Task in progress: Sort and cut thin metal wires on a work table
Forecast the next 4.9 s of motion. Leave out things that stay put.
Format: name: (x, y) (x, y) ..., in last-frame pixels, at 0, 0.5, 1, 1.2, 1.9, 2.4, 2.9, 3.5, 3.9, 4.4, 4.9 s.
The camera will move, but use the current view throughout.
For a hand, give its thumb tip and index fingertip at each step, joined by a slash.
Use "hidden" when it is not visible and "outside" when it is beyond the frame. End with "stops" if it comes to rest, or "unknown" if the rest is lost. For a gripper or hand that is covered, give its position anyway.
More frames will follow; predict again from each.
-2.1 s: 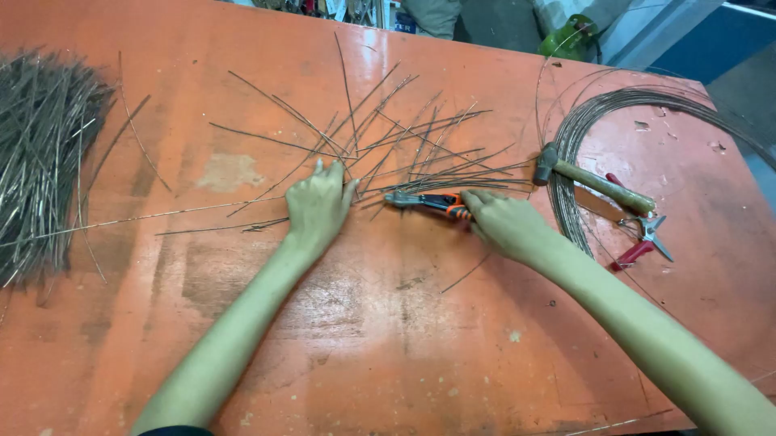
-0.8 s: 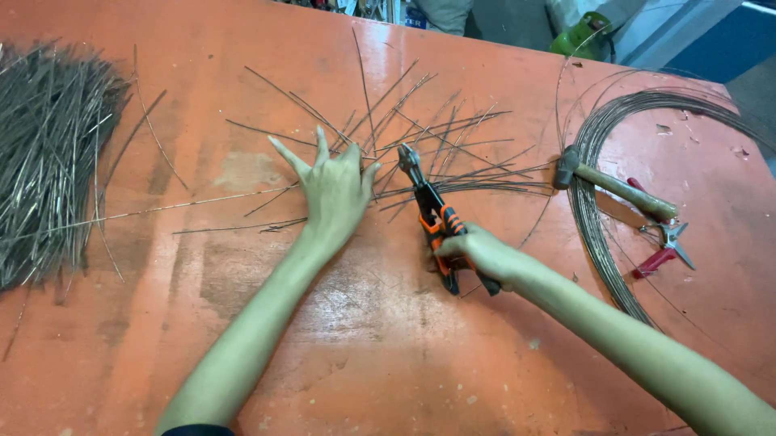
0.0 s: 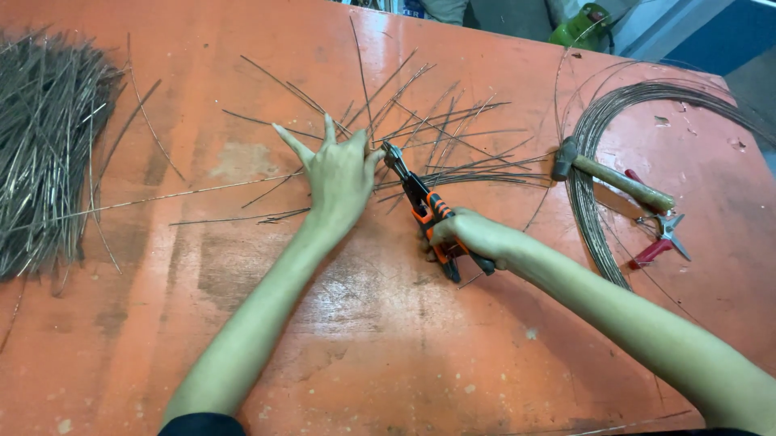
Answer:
orange and black bolt cutters: (429, 210) (424, 209) (455, 215) (450, 225) stops
long thin metal wire: (249, 183) (248, 174) (201, 171) (230, 175) (287, 160) (275, 175) (279, 169) (287, 142) (303, 175) (286, 167) (289, 185)
left hand: (385, 153)/(366, 155) (384, 150)/(366, 145) (372, 154)/(356, 148) (399, 177)/(386, 164) (351, 170)/(344, 163) (336, 157)/(341, 163) (344, 147)/(346, 155) (341, 135)/(361, 125) (408, 180)/(398, 187) (395, 161)/(373, 172) (395, 168)/(375, 181)
right hand: (425, 240)/(420, 237) (416, 242)/(417, 239) (457, 248)/(475, 203) (441, 244)/(457, 189) (532, 161)/(529, 155) (448, 167)/(466, 118) (440, 168)/(463, 129) (454, 137)/(457, 133) (424, 180)/(450, 184) (435, 159)/(458, 164) (431, 159)/(447, 160)

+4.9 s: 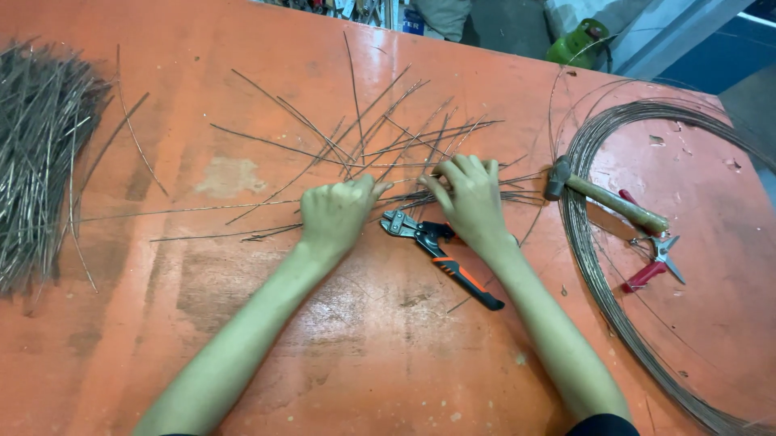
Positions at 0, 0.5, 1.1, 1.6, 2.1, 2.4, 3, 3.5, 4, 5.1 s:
orange and black bolt cutters: (443, 246) (443, 246) (443, 246) (443, 246) (443, 246) (443, 246) (443, 246) (443, 246) (443, 246) (461, 224)
long thin metal wire: (273, 203) (272, 195) (269, 200) (255, 175) (247, 177) (249, 187) (249, 185) (252, 182) (255, 187) (257, 178)
left hand: (382, 187)/(361, 200) (381, 196)/(374, 199) (368, 193)/(367, 198) (353, 181)/(344, 183) (329, 162)/(314, 159) (327, 170)/(310, 166) (339, 178)/(324, 176) (354, 176)/(343, 170) (374, 179)/(350, 169) (373, 168)/(346, 161)
right hand: (419, 178)/(436, 179) (414, 189)/(433, 194) (409, 178)/(425, 183) (408, 187)/(433, 188) (397, 155)/(428, 146) (405, 155)/(446, 112) (397, 166)/(433, 99) (401, 169)/(432, 102) (399, 168)/(429, 106) (469, 253)/(453, 212)

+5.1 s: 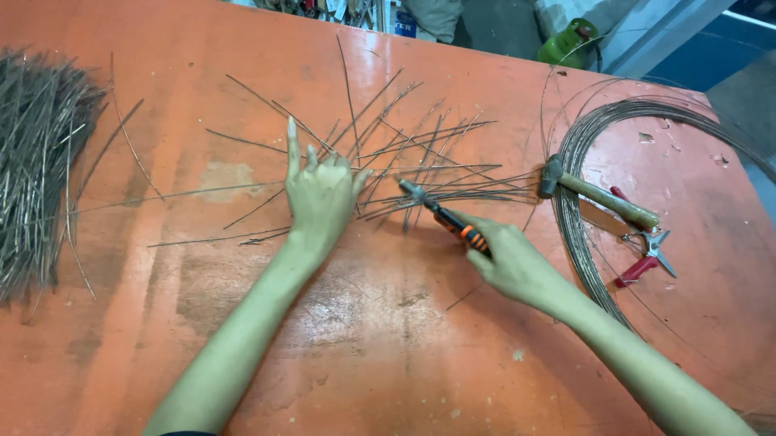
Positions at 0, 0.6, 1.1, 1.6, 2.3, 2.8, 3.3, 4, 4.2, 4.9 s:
orange and black bolt cutters: (458, 225) (425, 215) (416, 222) (414, 220) (442, 217) (439, 238) stops
long thin metal wire: (255, 184) (249, 176) (249, 176) (253, 180) (189, 182) (241, 194) (262, 173) (266, 185) (272, 199) (269, 197)
left hand: (370, 171)/(343, 165) (359, 155)/(332, 153) (359, 157)/(333, 151) (370, 160)/(346, 157) (337, 164)/(310, 164) (398, 198)/(380, 192) (387, 188)/(396, 192) (345, 179)/(356, 168) (376, 195)/(362, 195) (369, 184)/(350, 193)
right hand: (467, 254)/(450, 214) (420, 242)/(415, 238) (413, 253)/(407, 249) (408, 254)/(404, 249) (436, 245)/(438, 243) (428, 239)/(428, 190) (468, 210)/(465, 211) (427, 154)/(437, 162) (418, 165)/(440, 175) (410, 173)/(425, 178)

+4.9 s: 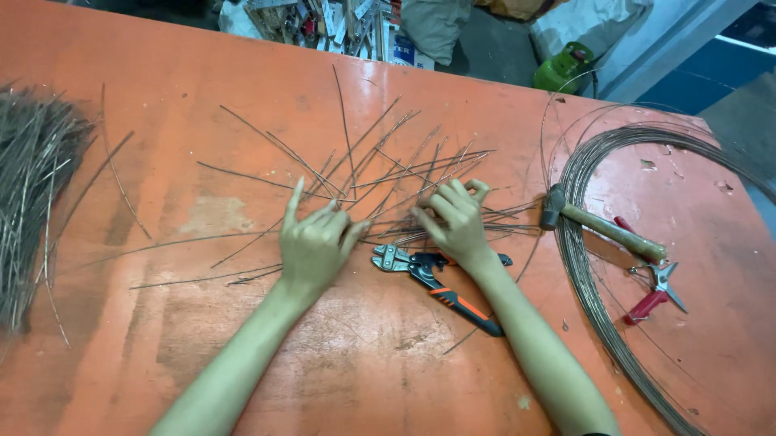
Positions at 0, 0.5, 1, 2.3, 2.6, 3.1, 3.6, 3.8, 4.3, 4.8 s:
long thin metal wire: (261, 233) (267, 224) (252, 220) (244, 211) (245, 205) (255, 214) (272, 216) (274, 222) (246, 248) (236, 237)
left hand: (366, 219)/(346, 228) (373, 215)/(367, 212) (354, 210)/(343, 205) (359, 205)/(341, 197) (357, 200)/(338, 198) (375, 212)/(349, 213) (359, 206)/(337, 205) (351, 206)/(334, 207) (370, 231)/(368, 220) (346, 215)/(337, 212)
right hand: (409, 207)/(424, 212) (430, 190)/(442, 202) (430, 191)/(434, 197) (431, 196)/(445, 211) (425, 200)/(440, 208) (443, 198)/(456, 214) (464, 186)/(471, 198) (431, 188)/(436, 194) (450, 192)/(464, 206) (418, 206)/(426, 189)

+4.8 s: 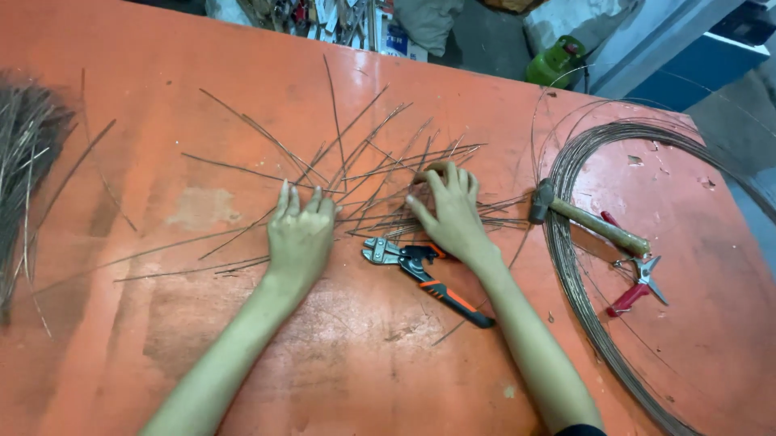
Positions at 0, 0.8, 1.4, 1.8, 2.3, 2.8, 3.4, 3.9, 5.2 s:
long thin metal wire: (224, 233) (222, 227) (231, 204) (221, 211) (214, 221) (218, 231) (218, 226) (217, 216) (215, 209)
left hand: (336, 210)/(327, 207) (367, 201)/(352, 202) (346, 188)/(336, 189) (329, 194)/(320, 192) (332, 198)/(326, 194) (359, 219)/(356, 218) (349, 209)/(343, 204) (333, 198)/(323, 193) (329, 196)/(319, 193)
right hand: (409, 201)/(417, 184) (420, 199)/(420, 193) (419, 193)/(426, 164) (417, 195)/(423, 170) (402, 199)/(415, 160) (416, 175)/(417, 155) (397, 199)/(426, 206) (406, 191)/(426, 187) (413, 186)/(436, 194)

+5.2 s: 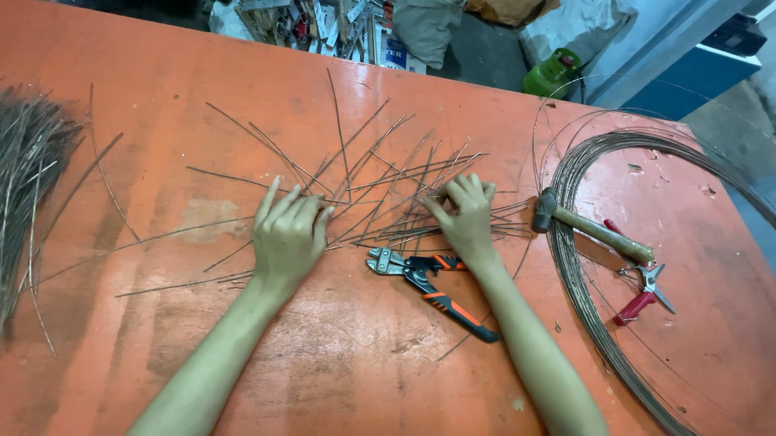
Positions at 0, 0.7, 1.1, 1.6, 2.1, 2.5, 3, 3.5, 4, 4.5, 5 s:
left hand: (334, 207)/(324, 205) (331, 207)/(326, 197) (331, 199)/(325, 169) (349, 209)/(349, 193) (350, 214)/(349, 209) (348, 221)/(353, 218) (347, 218)/(350, 215) (350, 216)/(354, 215) (366, 220)/(352, 222) stops
right hand: (418, 197)/(441, 204) (423, 195)/(452, 192) (427, 189)/(457, 177) (391, 207)/(438, 147) (392, 212)/(447, 145) (389, 216)/(440, 148) (390, 215)/(437, 152) (395, 208)/(440, 150) (389, 215)/(435, 150) stops

